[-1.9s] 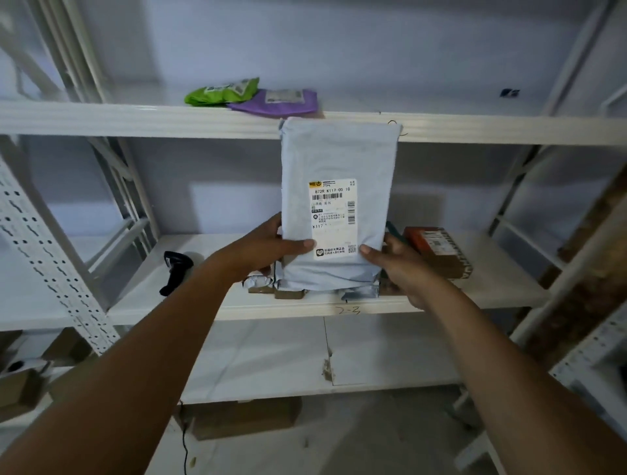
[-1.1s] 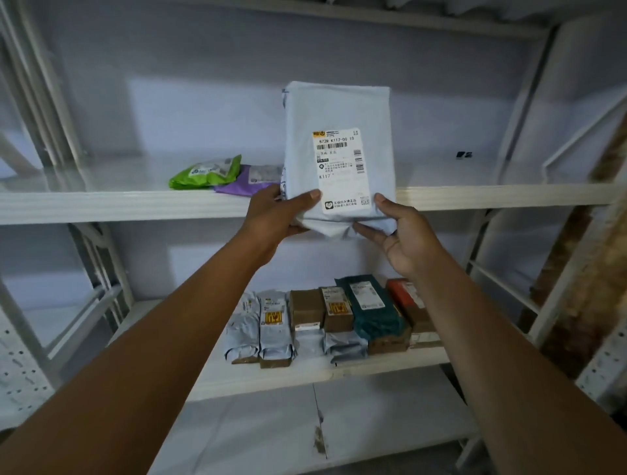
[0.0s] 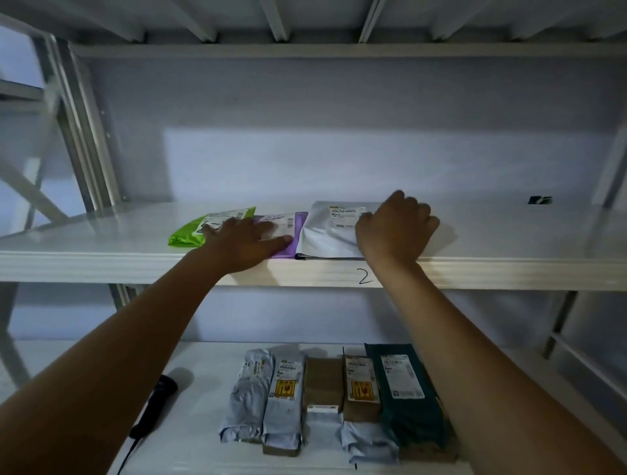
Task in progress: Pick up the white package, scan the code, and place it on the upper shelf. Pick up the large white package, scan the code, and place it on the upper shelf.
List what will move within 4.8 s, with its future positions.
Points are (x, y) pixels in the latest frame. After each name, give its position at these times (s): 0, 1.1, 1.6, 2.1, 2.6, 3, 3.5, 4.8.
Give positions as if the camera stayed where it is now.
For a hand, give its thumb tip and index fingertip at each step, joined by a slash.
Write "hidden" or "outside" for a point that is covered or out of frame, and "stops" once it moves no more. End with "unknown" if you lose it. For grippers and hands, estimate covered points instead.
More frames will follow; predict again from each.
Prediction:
flat white mailer package: (348, 230) (361, 233) (358, 232) (356, 229) (363, 227) (363, 227) hidden hidden
large crumpled white package marked 2-3: (248, 395) (248, 395) (248, 395) (248, 395) (248, 395) (248, 395) (249, 391) (200, 401)
left hand: (288, 238)/(272, 223) (325, 233)/(324, 221) (326, 232)/(323, 222) (313, 230)/(307, 202) (233, 359)/(238, 349) (232, 400)/(218, 404) (230, 418)/(234, 415) (167, 381)/(177, 389)
right hand: (376, 214)/(394, 210) (344, 212)/(352, 228) (343, 223)/(344, 230) (334, 239)/(335, 227) (285, 332)/(279, 341) (250, 401)/(252, 407) (242, 406)/(246, 411) (207, 387)/(226, 390)

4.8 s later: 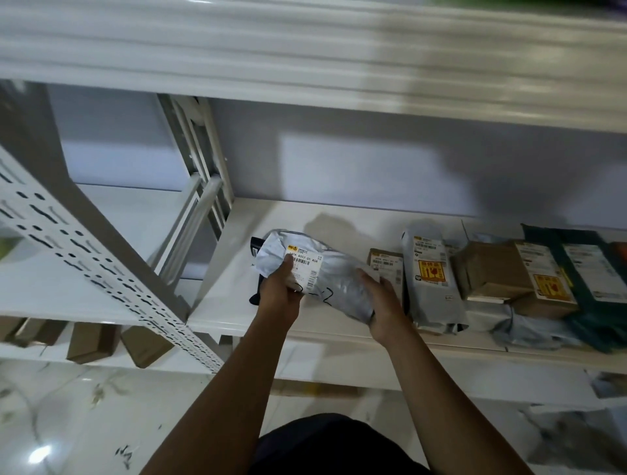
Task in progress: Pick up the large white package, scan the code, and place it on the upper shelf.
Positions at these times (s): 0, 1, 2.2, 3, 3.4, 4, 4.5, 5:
large crumpled white package marked 2-3: (318, 273) (340, 260) (351, 272) (351, 273) (345, 280) (353, 255) (351, 237) (420, 243)
black corded barcode scanner: (259, 269) (265, 259) (283, 263) (283, 266) (283, 275) stops
left hand: (293, 256)/(295, 261) (269, 288)/(266, 268) (295, 263)/(292, 272) (295, 269)/(292, 266) (298, 284)/(284, 276) (316, 246)/(314, 262) (334, 236)/(340, 229) (410, 240)/(409, 229)
right hand: (352, 269)/(362, 269) (356, 272)/(374, 270) (361, 288)/(382, 290) (361, 293)/(383, 294) (356, 300)/(377, 304) (356, 280)/(378, 291) (362, 272)/(371, 254) (440, 280)/(442, 270)

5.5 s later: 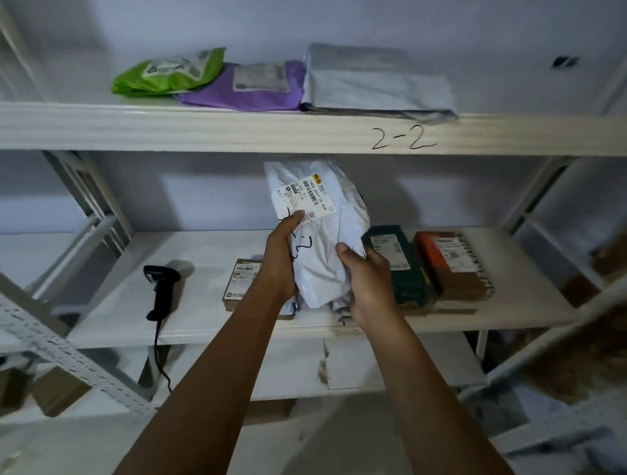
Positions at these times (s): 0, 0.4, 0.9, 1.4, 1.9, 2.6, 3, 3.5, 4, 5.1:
large crumpled white package marked 2-3: (317, 231) (333, 227) (322, 249) (307, 208) (305, 46) (312, 70) (326, 82) (334, 83) (335, 84) (320, 96)
left hand: (304, 217)/(318, 212) (298, 206)/(328, 206) (280, 227)/(280, 215) (251, 191)/(249, 169) outside (269, 32)/(249, 27) (322, 55)/(319, 64) (329, 53)/(312, 56) (334, 59)/(320, 48) (322, 52)/(298, 52)
right hand: (336, 247)/(334, 244) (357, 241)/(352, 235) (372, 261)/(379, 227) (365, 246)/(371, 201) (373, 72)/(401, 34) (394, 37)/(421, 6) (339, 36)/(369, 25) outside (295, 18)/(307, 40) (334, 56)/(339, 77)

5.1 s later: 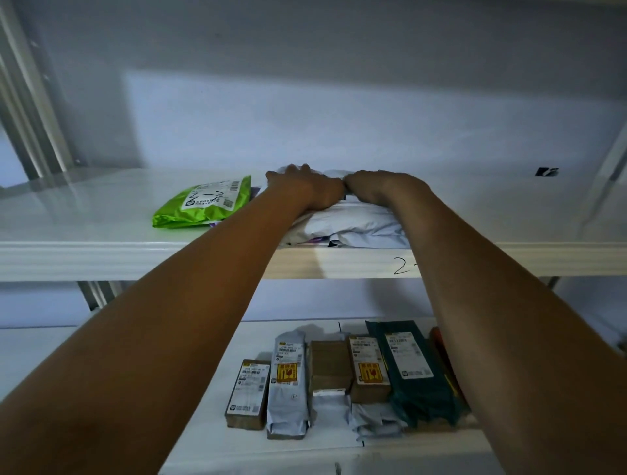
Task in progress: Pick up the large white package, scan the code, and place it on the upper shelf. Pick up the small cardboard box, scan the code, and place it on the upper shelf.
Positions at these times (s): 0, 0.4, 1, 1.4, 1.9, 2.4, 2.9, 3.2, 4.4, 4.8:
black corded barcode scanner: (154, 403) (154, 403) (154, 403) (154, 403) (154, 403) (154, 403) (154, 403) (141, 393) (152, 377) (142, 366)
small cardboard box with white label: (249, 394) (249, 394) (249, 394) (249, 394) (249, 394) (251, 379) (203, 395) (198, 394) stops
left hand: (340, 185)/(316, 178) (327, 182)/(315, 169) (314, 184)/(301, 195) (265, 312)/(220, 343) (250, 390)/(232, 395) (245, 407)/(234, 395) (196, 421)/(182, 416) (153, 406)/(160, 410) (159, 381)/(172, 381) (149, 368)/(163, 370)
right hand: (348, 182)/(350, 191) (356, 157)/(355, 154) (351, 172)/(352, 185) (296, 287)/(300, 302) (263, 384)/(263, 394) (236, 390)/(242, 403) (197, 416)/(206, 421) (189, 410)/(197, 417) (193, 406)/(200, 412) (187, 406)/(197, 406)

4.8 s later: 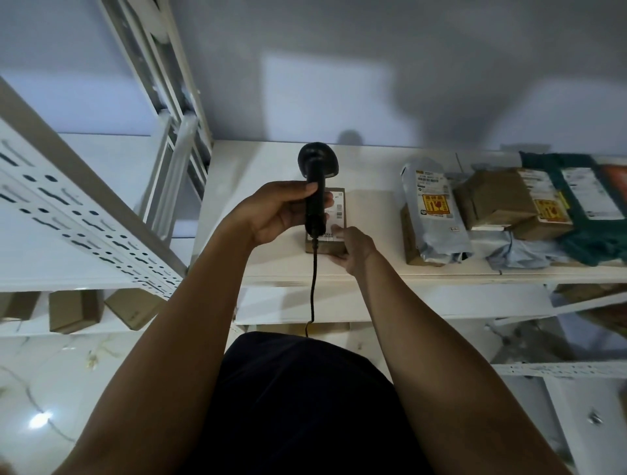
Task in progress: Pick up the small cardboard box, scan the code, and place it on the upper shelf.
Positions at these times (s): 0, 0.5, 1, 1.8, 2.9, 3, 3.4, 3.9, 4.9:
black corded barcode scanner: (316, 186) (323, 186) (319, 190) (316, 194) (312, 192) (313, 192) (313, 195) (309, 197) (283, 208)
left hand: (314, 189)/(324, 193) (322, 188)/(332, 191) (318, 189)/(328, 194) (313, 194)/(326, 197) (307, 192)/(321, 197) (308, 195)/(322, 197) (310, 198)/(323, 200) (305, 199)/(318, 201) (296, 215)/(285, 208)

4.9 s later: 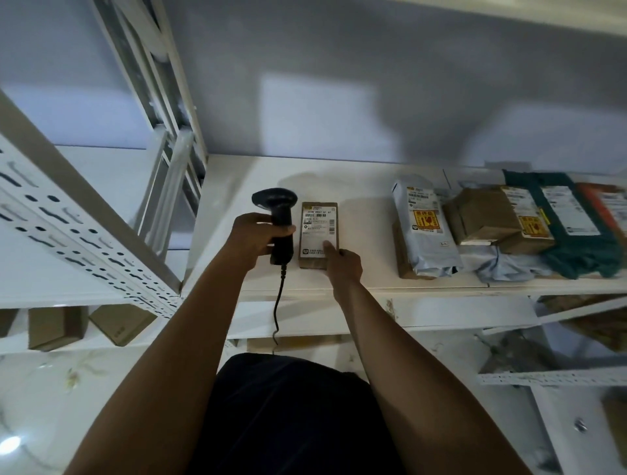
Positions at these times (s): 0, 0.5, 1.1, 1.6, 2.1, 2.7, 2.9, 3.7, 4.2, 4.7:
black corded barcode scanner: (279, 223) (285, 228) (293, 233) (293, 233) (293, 233) hidden hidden hidden hidden hidden
small cardboard box with white label: (318, 234) (326, 234) (406, 188) outside outside hidden hidden outside outside outside
left hand: (292, 230)/(281, 223) (298, 239)/(278, 230) (394, 210)/(388, 200) (611, 271)/(584, 239) outside unknown
right hand: (324, 242)/(323, 254) (328, 247)/(329, 252) (408, 213)/(405, 210) (613, 263)/(602, 251) outside unknown

